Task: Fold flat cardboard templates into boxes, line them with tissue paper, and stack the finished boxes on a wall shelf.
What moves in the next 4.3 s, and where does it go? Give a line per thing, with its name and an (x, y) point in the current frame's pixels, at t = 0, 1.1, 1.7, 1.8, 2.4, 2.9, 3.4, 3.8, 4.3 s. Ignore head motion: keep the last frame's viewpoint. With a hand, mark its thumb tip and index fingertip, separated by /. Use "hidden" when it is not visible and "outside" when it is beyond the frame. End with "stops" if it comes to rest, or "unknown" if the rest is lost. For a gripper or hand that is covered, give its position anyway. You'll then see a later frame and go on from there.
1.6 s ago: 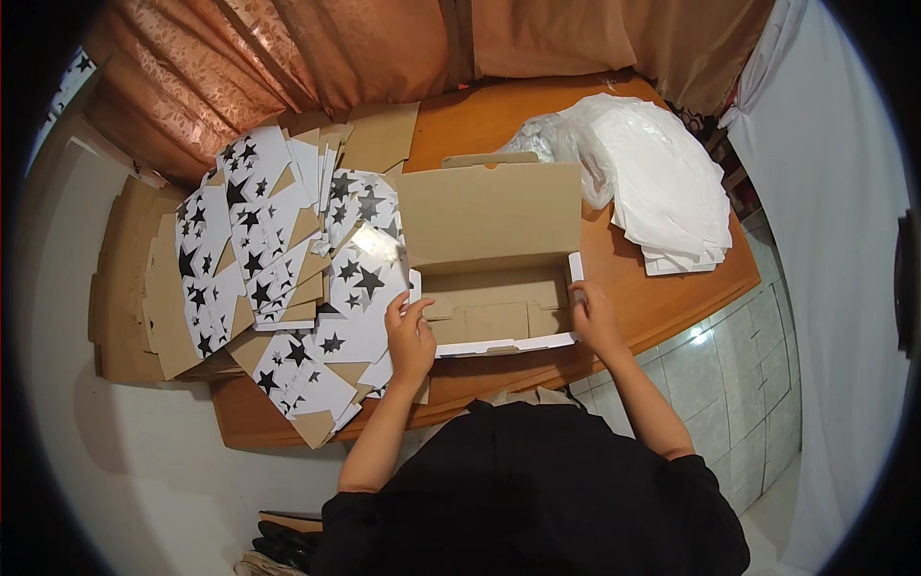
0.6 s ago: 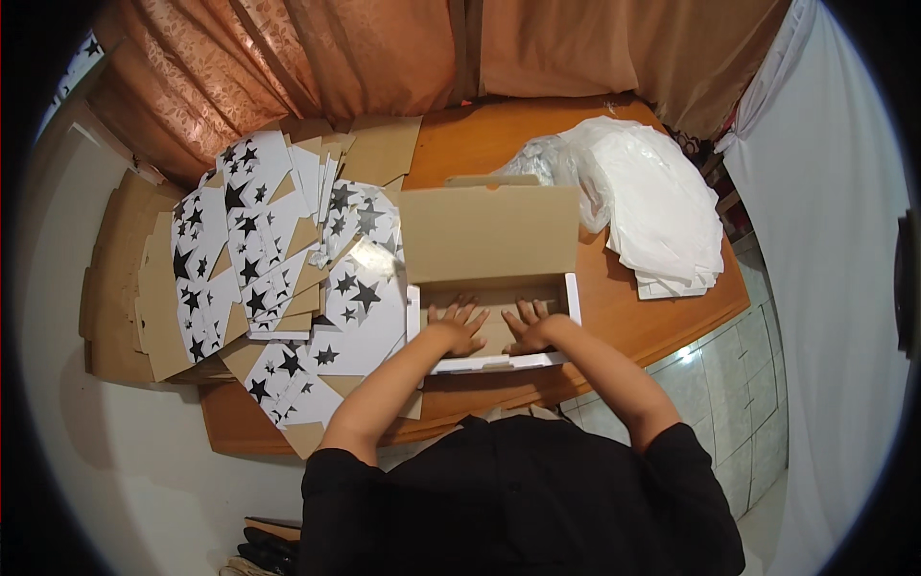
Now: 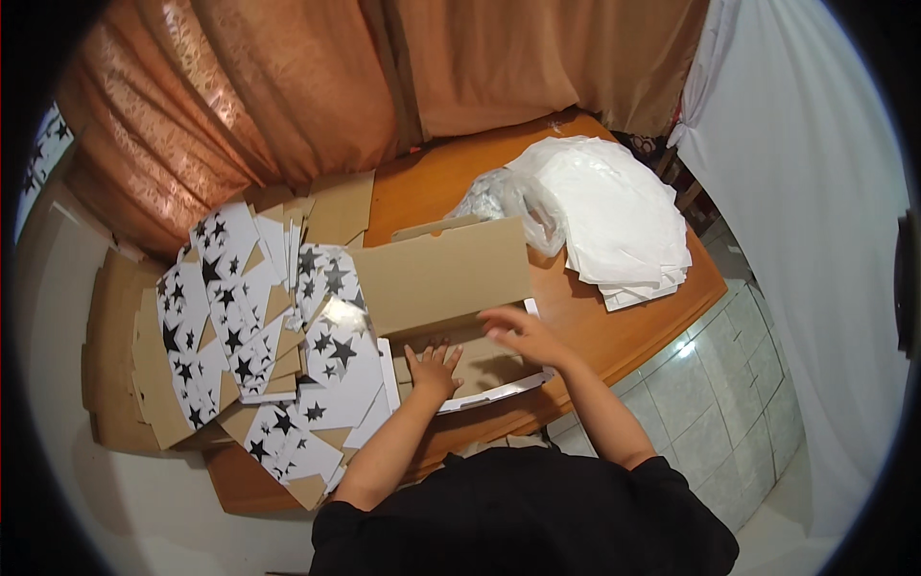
star-patterned cardboard box: (453, 331) (496, 291) (503, 297) (501, 296) (514, 295) stops
white tissue paper sheet: (607, 210) (607, 210) (608, 207) (610, 204) (658, 234) (557, 296) (518, 304) (524, 307) (530, 330)
left hand: (462, 382)/(459, 347) (545, 328)/(541, 330) (561, 350)/(566, 328) (563, 352)/(559, 326) (628, 271)/(628, 260) (507, 279)/(492, 277) (493, 294)/(484, 262) (543, 332)/(553, 311) (536, 344)/(549, 326)
right hand: (496, 332)/(487, 316) (587, 303)/(583, 298) (632, 267)/(630, 265) (634, 261)/(633, 259) (725, 255)/(744, 224) (616, 291)/(610, 281) (565, 298)/(573, 297) (588, 315)/(598, 288) (571, 359)/(569, 352)

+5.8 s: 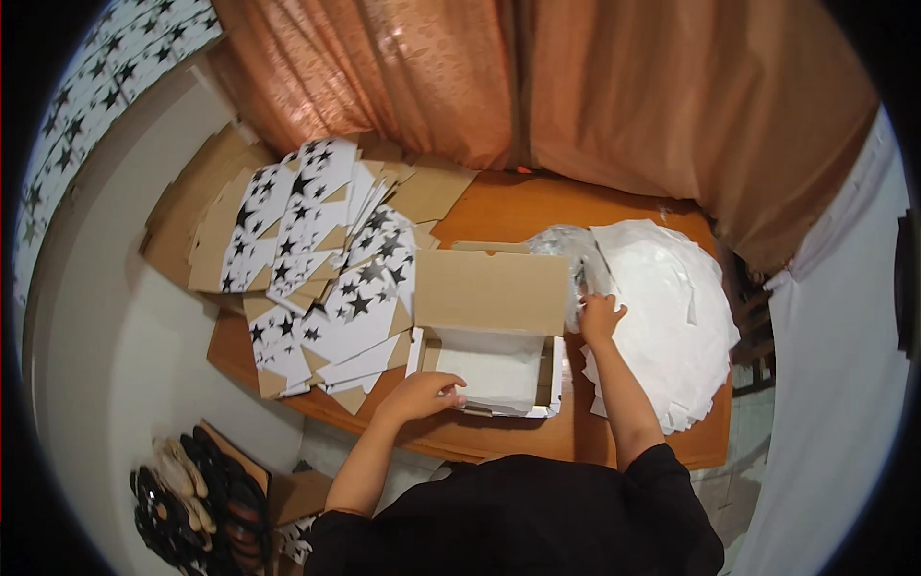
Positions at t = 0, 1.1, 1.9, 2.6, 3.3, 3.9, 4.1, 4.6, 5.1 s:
small silica gel packet: hidden (556, 339) (511, 370) (504, 387) (500, 392) (505, 396) (502, 379) (492, 394) (490, 385)
left hand: (465, 400)/(461, 389) (467, 372)/(470, 339) (474, 390)/(471, 390) (476, 344)/(479, 318) (482, 368)/(500, 354) (460, 380)/(473, 377) (460, 398)/(473, 391) (461, 400)/(470, 396) (456, 390)/(465, 378)
right hand: (583, 311)/(582, 304) (555, 346)/(553, 328) (518, 382)/(510, 378) (511, 392)/(509, 392) (505, 399)/(505, 395) (518, 403)/(516, 398) (513, 384)/(510, 376) (500, 403)/(493, 396) (532, 324)/(547, 296)

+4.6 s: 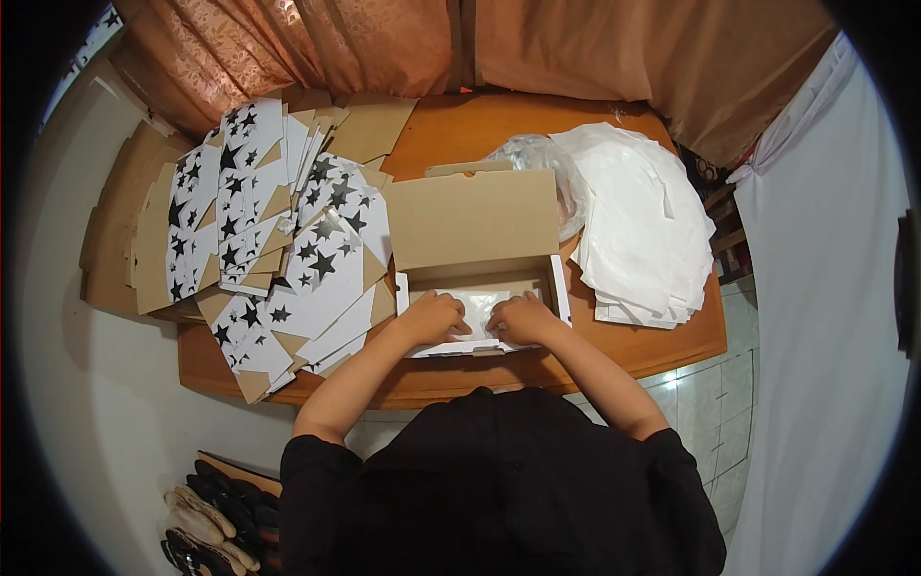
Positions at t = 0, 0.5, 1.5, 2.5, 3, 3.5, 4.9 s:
star-patterned cardboard box: (479, 271) (478, 270) (474, 305) (489, 309) (486, 307) (485, 299) (462, 302)
left hand: (459, 340)/(466, 333) (454, 330)/(460, 314) (466, 369)/(471, 359) (465, 362)/(454, 346) (461, 357)/(456, 347) (463, 347)/(457, 339) (391, 350)/(369, 343)
right hand: (500, 333)/(490, 327) (518, 240)/(530, 207) (518, 339)/(561, 293) (544, 343)/(546, 328) (529, 344)/(537, 330) (509, 352)/(504, 342) (530, 329)/(548, 275)

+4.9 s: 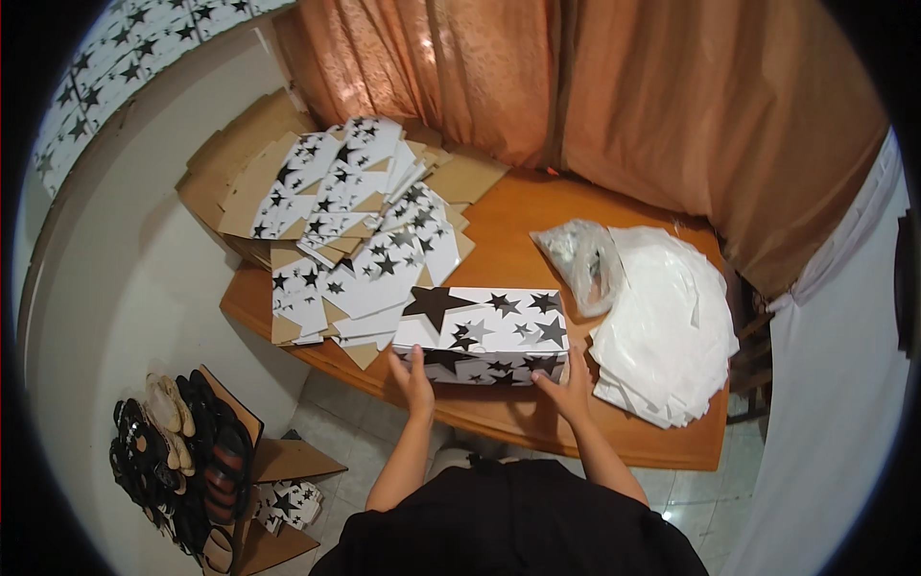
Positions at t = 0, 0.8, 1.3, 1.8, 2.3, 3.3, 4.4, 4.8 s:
star-patterned cardboard box: (482, 334) (162, 189) hidden hidden hidden hidden hidden hidden
star-patterned cardboard box template: (285, 187) (285, 187) (285, 187) (285, 187) (285, 187) (285, 187) (270, 198) (314, 232)
left hand: (410, 349)/(395, 339) (86, 265)/(73, 245) unknown
right hand: (531, 380)/(563, 341) (264, 286)/(305, 221) unknown

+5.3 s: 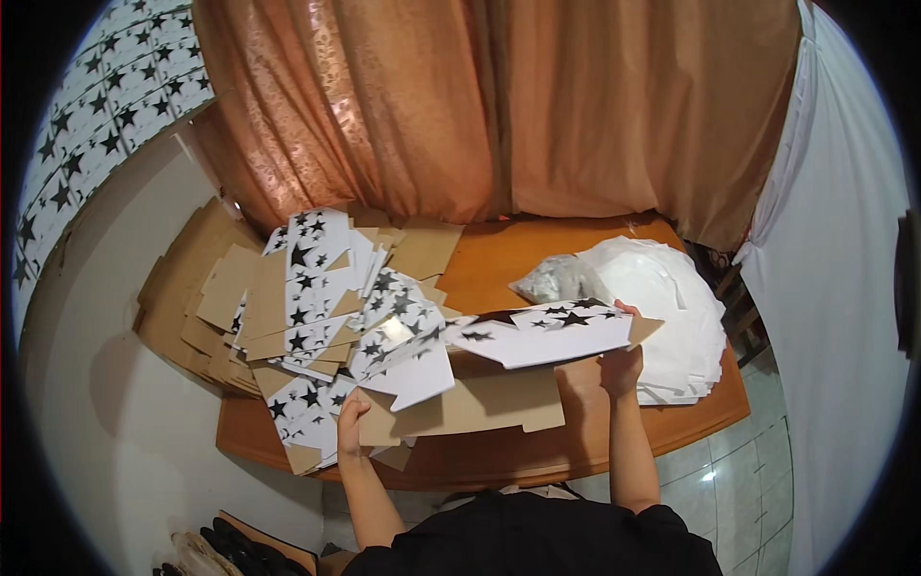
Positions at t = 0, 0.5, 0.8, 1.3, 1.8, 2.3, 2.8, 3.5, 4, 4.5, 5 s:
star-patterned cardboard box template: (489, 360) (517, 386) (521, 404) (516, 400) (498, 401) (493, 402) (514, 385) (513, 377) (510, 378) (507, 373) (505, 364)
left hand: (363, 407)/(375, 381) (431, 415)/(440, 407) (421, 445)/(422, 446) (434, 379)/(447, 375) (413, 370)/(430, 364) (408, 359)/(421, 358) (422, 396)/(424, 368) (467, 402)/(436, 362) (465, 396)/(441, 375) (467, 384)/(451, 377) (480, 360)/(469, 336)
right hand: (635, 338)/(624, 305) (617, 350)/(606, 336) (610, 356)/(594, 347) (593, 352)/(574, 357) (559, 349)/(552, 358) (561, 340)/(559, 342) (573, 360)/(586, 323) (606, 346)/(597, 331) (606, 356)/(596, 343) (566, 369)/(560, 353) (557, 381)/(552, 364)

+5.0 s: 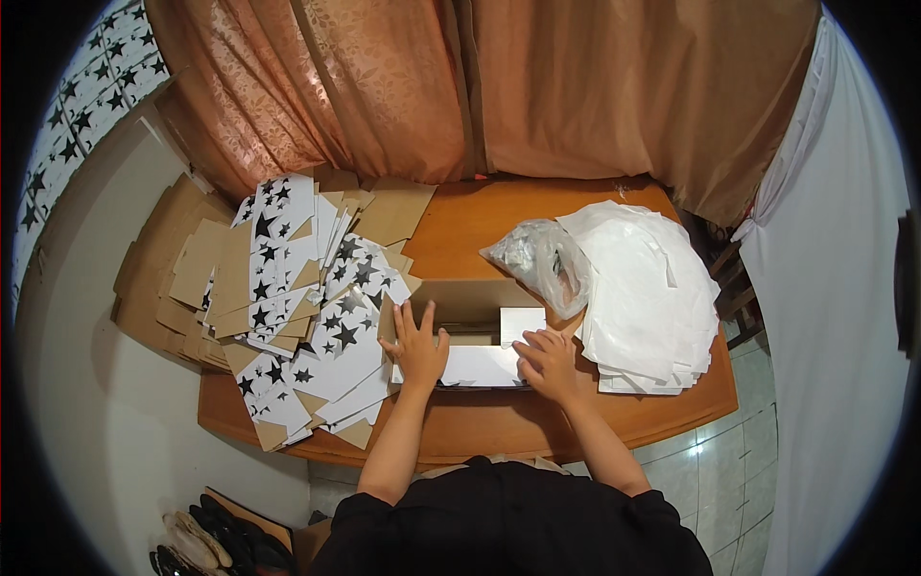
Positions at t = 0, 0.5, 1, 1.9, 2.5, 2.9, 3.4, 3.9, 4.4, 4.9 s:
left hand: (443, 335)/(431, 308) (462, 354)/(456, 354) (361, 332)/(346, 315) (409, 323)/(396, 314) (452, 343)/(449, 324) (446, 351)/(441, 338) (414, 326)/(390, 319) (290, 337)/(334, 346) (401, 392)/(392, 373) (421, 404)/(419, 393)
right hand: (525, 361)/(520, 343) (517, 362)/(513, 347) (531, 322)/(531, 306) (529, 316)/(523, 315) (518, 349)/(534, 307) (516, 339)/(533, 308) (540, 319)/(548, 312) (613, 298)/(570, 315) (543, 374)/(544, 359) (535, 387)/(535, 374)

